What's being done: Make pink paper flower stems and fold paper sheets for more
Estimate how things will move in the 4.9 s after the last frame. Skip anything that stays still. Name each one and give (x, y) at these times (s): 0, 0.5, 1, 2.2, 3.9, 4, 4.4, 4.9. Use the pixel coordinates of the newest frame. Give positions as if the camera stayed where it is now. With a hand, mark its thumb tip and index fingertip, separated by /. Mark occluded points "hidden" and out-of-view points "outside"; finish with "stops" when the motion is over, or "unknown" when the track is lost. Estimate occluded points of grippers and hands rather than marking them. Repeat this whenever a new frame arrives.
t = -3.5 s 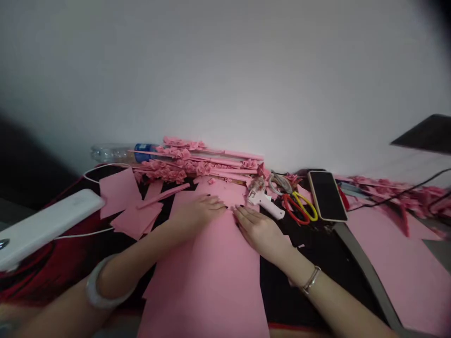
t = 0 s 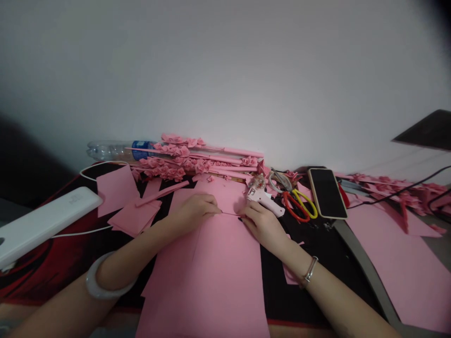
right hand: (244, 215)/(238, 217) (243, 214)/(239, 216) (245, 218)/(236, 217) (249, 215)/(248, 219) (246, 220)/(242, 222) (247, 220)/(242, 222) (249, 224)/(243, 224) (249, 220)/(244, 221)

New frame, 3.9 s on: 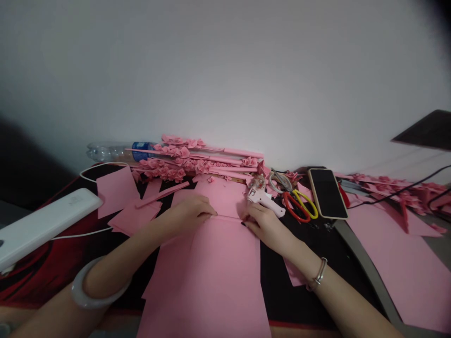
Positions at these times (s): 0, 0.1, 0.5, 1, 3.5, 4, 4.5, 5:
right hand: (247, 220)/(243, 223) (248, 221)/(243, 223) (249, 224)/(244, 225) (249, 220)/(245, 222) (251, 221)/(250, 224) (252, 219)/(255, 226) (250, 224)/(253, 225) (250, 229)/(252, 232)

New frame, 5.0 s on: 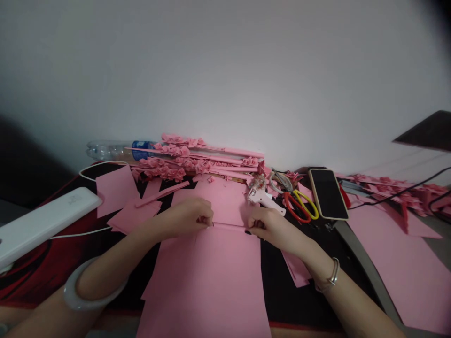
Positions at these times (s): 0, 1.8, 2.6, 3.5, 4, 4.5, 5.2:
pink paper sheet for a stem: (226, 264) (226, 254) (226, 255) (225, 256) (228, 243) (231, 245) (226, 246)
left hand: (205, 222)/(205, 232) (209, 219)/(212, 229) (204, 217)/(209, 223) (202, 223)/(208, 225) (206, 213)/(207, 223) (205, 218)/(207, 227) (205, 211)/(202, 225)
right hand: (250, 229)/(253, 232) (251, 225)/(247, 226) (250, 221)/(251, 228) (250, 232)/(250, 232) (252, 220)/(251, 225) (253, 219)/(250, 225) (253, 224)/(252, 230)

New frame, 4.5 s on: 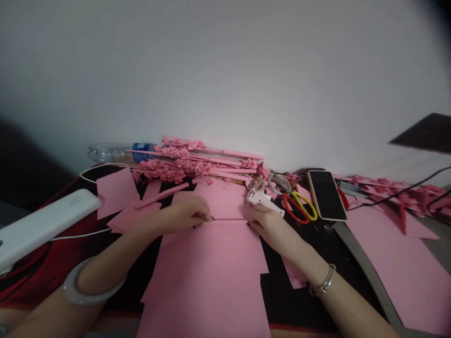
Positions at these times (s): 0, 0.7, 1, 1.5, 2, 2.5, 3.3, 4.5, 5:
pink paper sheet for a stem: (230, 246) (225, 247) (225, 247) (228, 243) (229, 243) (228, 246) (229, 252) (227, 257) (228, 263)
left hand: (204, 219)/(207, 229) (204, 213)/(202, 227) (209, 215)/(211, 217) (206, 214)/(208, 218) (207, 219)/(209, 220) (207, 223)/(210, 224) (208, 235)/(212, 235) (214, 257)/(213, 251) (212, 268)/(212, 259)
right hand: (252, 220)/(250, 226) (252, 226)/(251, 231) (251, 227)/(250, 228) (252, 222)/(249, 226) (255, 223)/(255, 228) (254, 228)/(252, 229) (249, 239)/(251, 239) (247, 258)/(246, 258) (248, 263)/(243, 263)

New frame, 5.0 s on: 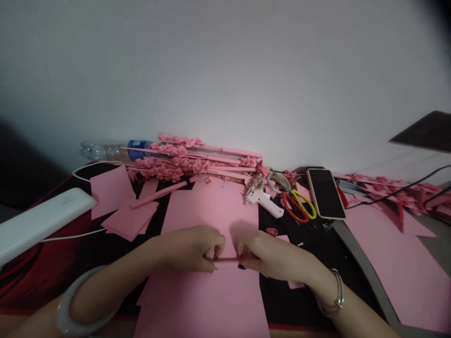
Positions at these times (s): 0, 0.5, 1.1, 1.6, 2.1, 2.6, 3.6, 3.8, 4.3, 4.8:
pink paper sheet for a stem: (227, 263) (228, 268) (225, 248) (226, 225) (224, 217) (223, 212) (223, 221) (222, 221) (222, 222) (224, 210)
left hand: (210, 268)/(211, 260) (210, 274)/(207, 264) (223, 249)/(214, 254) (223, 225)/(213, 235) (221, 216)/(217, 225) (219, 213)/(215, 223) (221, 220)/(219, 228) (221, 223)/(218, 228) (222, 224)/(214, 230) (217, 210)/(214, 207)
right hand: (247, 263)/(242, 263) (247, 264)/(245, 265) (240, 243)/(243, 245) (236, 218)/(239, 219) (242, 214)/(246, 207) (246, 214)/(246, 208) (238, 217)/(241, 213) (237, 217)/(237, 217) (234, 221)/(234, 220) (242, 209)/(243, 213)

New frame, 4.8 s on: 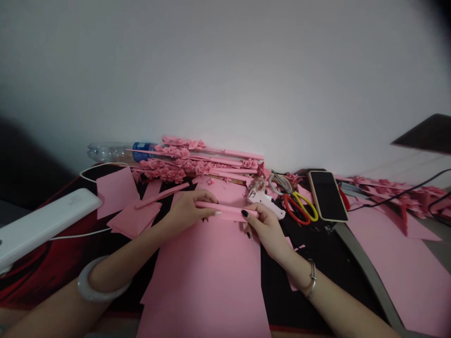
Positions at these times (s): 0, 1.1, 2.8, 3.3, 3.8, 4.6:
pink paper sheet for a stem: (226, 211) (230, 212) (229, 217) (224, 227) (226, 233) (209, 221)
right hand: (243, 210)/(244, 214) (250, 206)/(251, 211) (245, 211)/(246, 214) (245, 212)/(247, 214) (246, 211)/(248, 216) (262, 205)/(266, 188)

